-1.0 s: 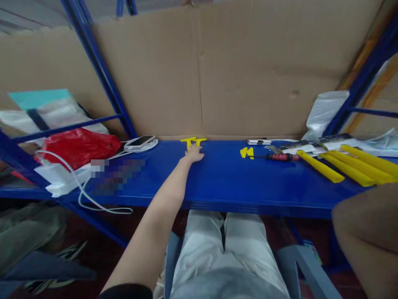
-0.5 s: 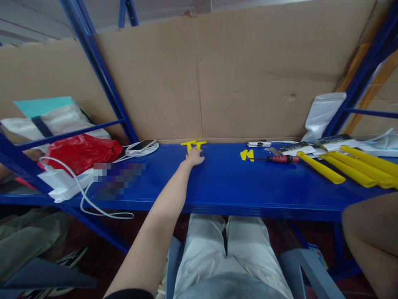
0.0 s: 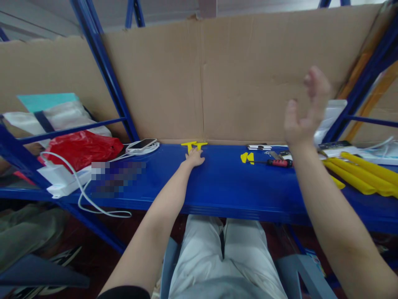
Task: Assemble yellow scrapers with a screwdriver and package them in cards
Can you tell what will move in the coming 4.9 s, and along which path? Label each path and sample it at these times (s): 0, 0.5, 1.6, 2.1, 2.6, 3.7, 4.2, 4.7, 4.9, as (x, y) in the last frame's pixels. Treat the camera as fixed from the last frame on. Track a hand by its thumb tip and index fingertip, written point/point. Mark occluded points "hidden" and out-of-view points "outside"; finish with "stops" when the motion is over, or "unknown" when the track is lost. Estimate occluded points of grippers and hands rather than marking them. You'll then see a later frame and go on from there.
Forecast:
yellow T-shaped scraper handle: (199, 147) (199, 147) (212, 149) (216, 154) stops
left hand: (204, 158)/(203, 151) (201, 155)/(201, 148) (217, 157)/(217, 147) (210, 160)/(217, 155) (214, 160)/(219, 156) stops
right hand: (288, 108)/(296, 80) (259, 149)/(255, 144) (258, 150)/(254, 147) (259, 150)/(255, 148) (273, 150)/(271, 146) (272, 155)/(281, 156) unknown

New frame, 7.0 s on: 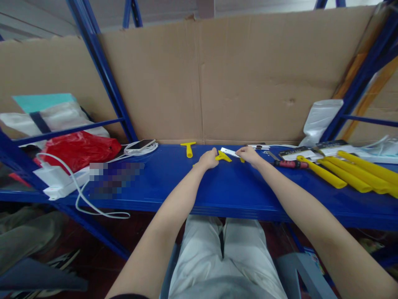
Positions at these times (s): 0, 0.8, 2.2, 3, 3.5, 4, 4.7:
metal scraper blade: (229, 152) (229, 147) (230, 147) (237, 154) (237, 154) (234, 154) (233, 154)
left hand: (217, 160)/(217, 155) (219, 156)/(222, 150) (221, 155)/(228, 149) (230, 159)/(236, 154) (231, 159)/(237, 154) (226, 158)/(230, 153) (226, 158)/(230, 153)
right hand: (236, 154)/(233, 156) (234, 149)/(234, 150) (231, 152)/(232, 153) (234, 150)/(234, 152) (234, 150)/(235, 152) (251, 151)/(249, 153) (247, 160)/(251, 159)

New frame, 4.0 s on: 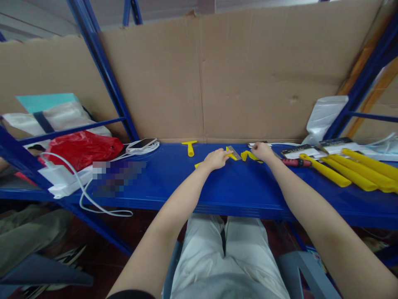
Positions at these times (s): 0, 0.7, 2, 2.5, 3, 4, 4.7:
yellow plastic clamp plate: (252, 155) (251, 153) (236, 149) (232, 150) (232, 151) (234, 149) (236, 152)
right hand: (252, 150)/(250, 151) (248, 158)/(252, 157) (236, 149)/(236, 145) (234, 150)/(233, 148) (234, 150)/(232, 149) (234, 149)/(235, 150) (234, 152)/(233, 151)

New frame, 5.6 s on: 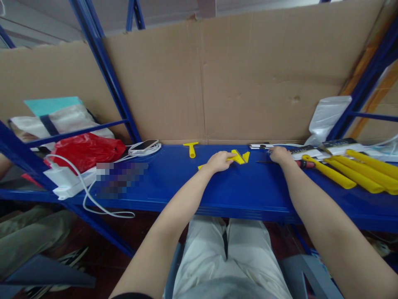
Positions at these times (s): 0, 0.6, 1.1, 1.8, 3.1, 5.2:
right hand: (272, 154)/(268, 150) (270, 155)/(265, 153) (264, 157)/(263, 157) (238, 153)/(238, 153) (240, 147)/(241, 144) (272, 155)/(268, 154)

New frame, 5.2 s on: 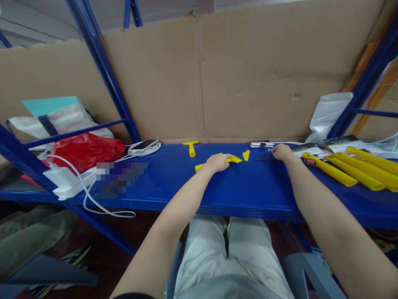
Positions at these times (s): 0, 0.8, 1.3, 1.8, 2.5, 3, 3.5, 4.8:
yellow T-shaped scraper handle: (219, 163) (219, 163) (218, 163) (221, 150) (219, 165) stops
yellow plastic clamp plate: (234, 159) (234, 159) (234, 158) (229, 139) (230, 145) (228, 144) (225, 145) (222, 146)
red and black screwdriver: (303, 162) (303, 162) (303, 162) (303, 162) (303, 162) (303, 162) hidden (263, 156)
left hand: (227, 163)/(232, 156) (227, 163)/(233, 155) (227, 163)/(232, 155) (227, 149)/(231, 144) (231, 155)/(230, 152) (230, 153)/(228, 150) (227, 153)/(226, 151) (224, 153)/(224, 151)
right hand: (272, 153)/(268, 152) (273, 153)/(270, 153) (268, 154)/(265, 156) (260, 151)/(256, 151) (236, 151)/(238, 147) (246, 144)/(246, 141) unknown

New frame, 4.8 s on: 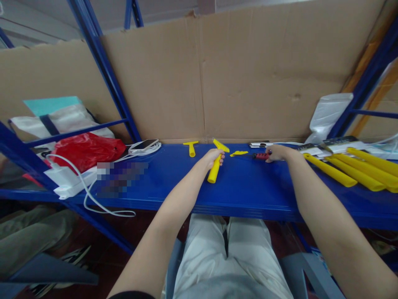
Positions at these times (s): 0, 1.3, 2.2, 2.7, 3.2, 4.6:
red and black screwdriver: (262, 156) (251, 141) (252, 140) (250, 140) (249, 140) (248, 137)
right hand: (264, 159)/(265, 155) (253, 134)/(257, 137) (253, 134)/(258, 136) (253, 131)/(258, 135) (252, 130)/(258, 134) (258, 123)/(264, 131)

